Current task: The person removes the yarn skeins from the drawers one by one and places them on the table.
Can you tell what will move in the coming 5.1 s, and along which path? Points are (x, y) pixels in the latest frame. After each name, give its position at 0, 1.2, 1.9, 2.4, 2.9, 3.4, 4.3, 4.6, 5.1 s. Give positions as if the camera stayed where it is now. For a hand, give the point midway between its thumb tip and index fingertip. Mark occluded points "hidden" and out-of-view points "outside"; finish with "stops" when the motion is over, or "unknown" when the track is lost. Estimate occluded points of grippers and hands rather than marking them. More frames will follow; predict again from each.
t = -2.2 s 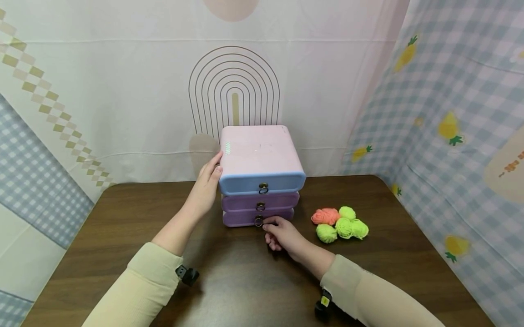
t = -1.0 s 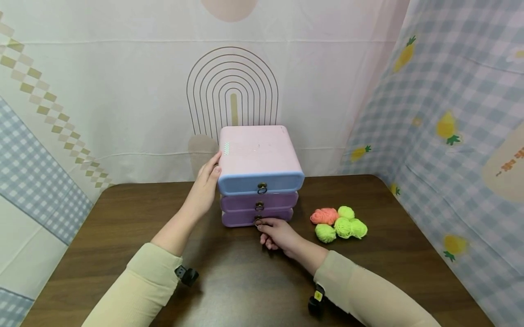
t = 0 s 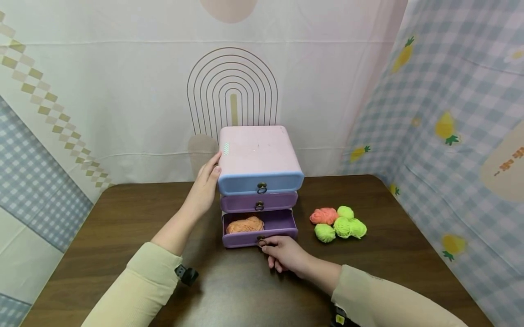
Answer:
purple drawer with ring pull: (259, 234) (263, 248) stops
peach yarn skein: (246, 225) (246, 225) (246, 225) (246, 225) (246, 225) (246, 225) (242, 250) (243, 248) (255, 230)
right hand: (262, 246) (265, 271) (266, 277) (265, 276) (260, 241) (252, 243) (252, 253) (252, 247) (266, 229)

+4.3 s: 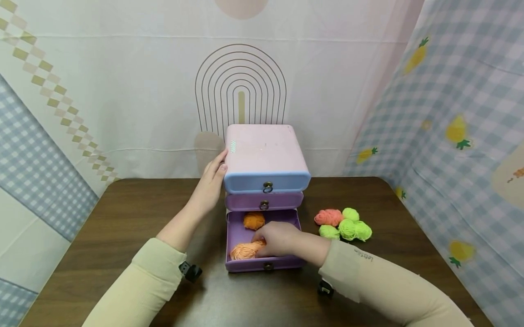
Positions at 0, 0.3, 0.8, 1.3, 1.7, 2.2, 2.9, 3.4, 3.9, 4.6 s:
peach yarn skein: (249, 250) (250, 248) (262, 229) (308, 227) (333, 240) (346, 255) stops
right hand: (256, 252) (256, 246) (271, 228) (315, 225) (340, 240) (351, 251) (350, 246) (345, 238) (350, 239) (308, 229)

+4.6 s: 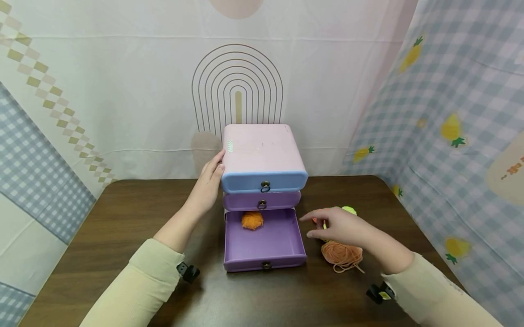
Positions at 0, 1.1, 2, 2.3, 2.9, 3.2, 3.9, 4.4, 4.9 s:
small orange yarn ball: (252, 221) (252, 221) (250, 223) (250, 232) (251, 234) (254, 232) (275, 223) (313, 222) (354, 231)
right hand: (306, 228) (263, 227) (254, 226) (252, 232) (254, 234) (257, 232) (277, 224) (315, 223) (355, 233)

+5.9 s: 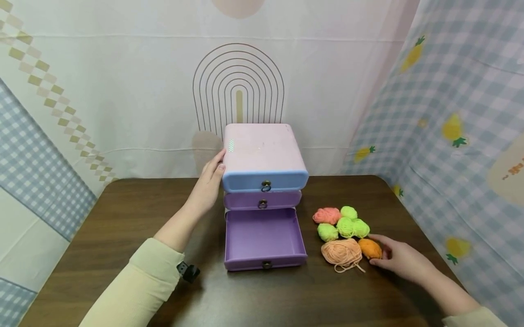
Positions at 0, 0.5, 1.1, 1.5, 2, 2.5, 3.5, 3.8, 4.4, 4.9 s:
right hand: (369, 247) (371, 244) (349, 248) (326, 260) (301, 273) (283, 276) (275, 278) (273, 277) (266, 274) (266, 272)

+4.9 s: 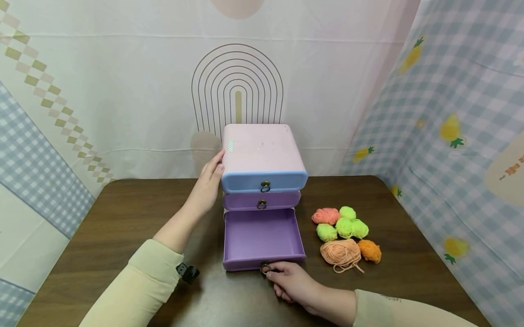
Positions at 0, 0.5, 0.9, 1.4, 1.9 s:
purple drawer with ring pull: (264, 249) (265, 243) (263, 235) (261, 228) (257, 219)
right hand: (265, 273) (266, 266) (265, 254) (263, 240) (262, 227)

